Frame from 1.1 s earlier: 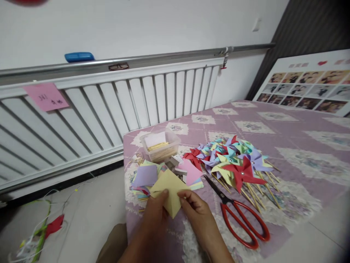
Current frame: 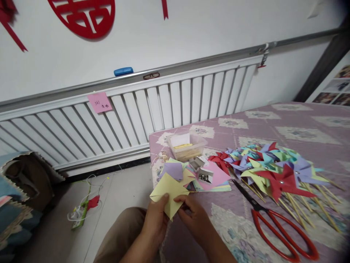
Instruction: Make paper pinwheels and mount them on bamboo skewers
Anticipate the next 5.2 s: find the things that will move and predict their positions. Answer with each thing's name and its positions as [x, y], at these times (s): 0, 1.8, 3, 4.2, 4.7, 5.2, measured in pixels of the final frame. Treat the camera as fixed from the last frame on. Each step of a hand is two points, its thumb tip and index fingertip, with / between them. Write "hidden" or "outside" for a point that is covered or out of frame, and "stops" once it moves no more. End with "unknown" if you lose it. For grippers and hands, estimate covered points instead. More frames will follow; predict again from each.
yellow pinwheel paper: [170, 194] [172, 192] [174, 193] [185, 190] [183, 187] [177, 187]
left hand: [170, 193]/[168, 184] [176, 195]/[173, 187] [176, 195]/[176, 197] [179, 195]/[180, 195] [184, 190]/[185, 187] [177, 187]/[178, 185]
right hand: [179, 208]/[174, 201] [178, 196]/[181, 204] [189, 189]/[192, 189] [187, 190]/[183, 189] [184, 187]/[182, 184] [185, 186]/[182, 182]

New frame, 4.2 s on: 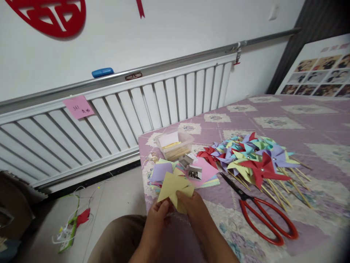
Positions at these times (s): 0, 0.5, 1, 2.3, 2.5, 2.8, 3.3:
yellow pinwheel paper: [174, 190] [172, 187] [165, 188] [161, 194] [162, 196] stops
left hand: [168, 197]/[170, 197] [173, 190]/[174, 187] [166, 189]/[166, 186] [164, 198]/[165, 190] [165, 199]/[167, 193] [166, 199]/[168, 198] [168, 200]/[169, 197]
right hand: [176, 190]/[172, 189] [173, 188]/[171, 185] [173, 186]/[171, 182] [168, 203]/[169, 210] [169, 203]/[172, 212] [170, 202]/[173, 211] [170, 201]/[174, 210]

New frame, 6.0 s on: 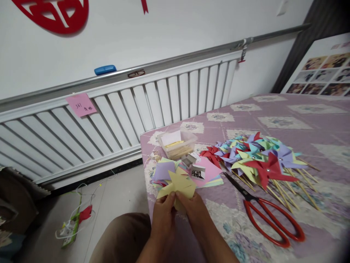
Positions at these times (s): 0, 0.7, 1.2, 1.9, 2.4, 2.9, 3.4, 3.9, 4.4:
yellow pinwheel paper: [177, 188] [163, 188] [163, 193] [166, 193] [170, 194] [171, 195] [171, 195] [162, 196] [161, 209]
left hand: [176, 190]/[177, 187] [158, 187]/[160, 183] [161, 191]/[163, 187] [167, 194]/[167, 190] [172, 196]/[171, 192] [172, 197]/[171, 192] [171, 197]/[172, 195] [162, 195]/[159, 198] [162, 205]/[162, 204]
right hand: [176, 190]/[174, 186] [180, 190]/[181, 186] [172, 207]/[164, 198] [172, 203]/[172, 210] [176, 197]/[179, 206] [176, 197]/[178, 205] [175, 198]/[178, 206] [185, 191]/[186, 195] [178, 214]/[170, 212]

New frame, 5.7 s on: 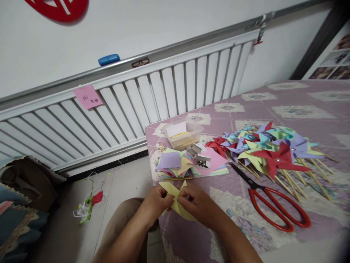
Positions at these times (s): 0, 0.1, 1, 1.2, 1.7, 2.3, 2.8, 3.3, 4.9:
yellow pinwheel paper: [178, 199] [178, 199] [178, 195] [178, 195] [180, 196] [180, 197] [174, 196] [163, 198] hidden
left hand: [176, 198]/[180, 198] [177, 198]/[180, 198] [181, 196]/[181, 199] [182, 196]/[183, 198] [183, 195]/[185, 197] [183, 198]/[187, 196] [175, 194]/[175, 192] [164, 196]/[164, 194] unknown
right hand: [179, 198]/[182, 205] [180, 198]/[183, 204] [182, 196]/[184, 193] [182, 195]/[182, 171] [183, 196]/[185, 167] [185, 198]/[183, 168] [199, 174]/[199, 166] [216, 179]/[213, 179] [204, 162]/[202, 165]

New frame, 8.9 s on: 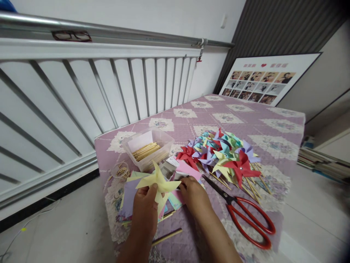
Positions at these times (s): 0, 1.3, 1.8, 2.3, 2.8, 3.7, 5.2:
yellow pinwheel paper: [159, 184] [195, 209] [195, 209] [194, 209] [197, 211] [198, 213] [197, 217]
small metal thumbtack: hidden [225, 205] [219, 208] hidden hidden [206, 212] [199, 215]
left hand: [158, 181]/[160, 179] [191, 208]/[189, 216] [191, 208]/[188, 217] [189, 207]/[187, 217] [192, 211]/[190, 220] [195, 215]/[193, 222] [193, 215]/[193, 220]
right hand: [182, 183]/[178, 187] [223, 201]/[221, 203] [217, 205]/[217, 210] [210, 219]/[209, 221] [207, 214]/[203, 207] [205, 211]/[204, 217] [202, 215]/[206, 222]

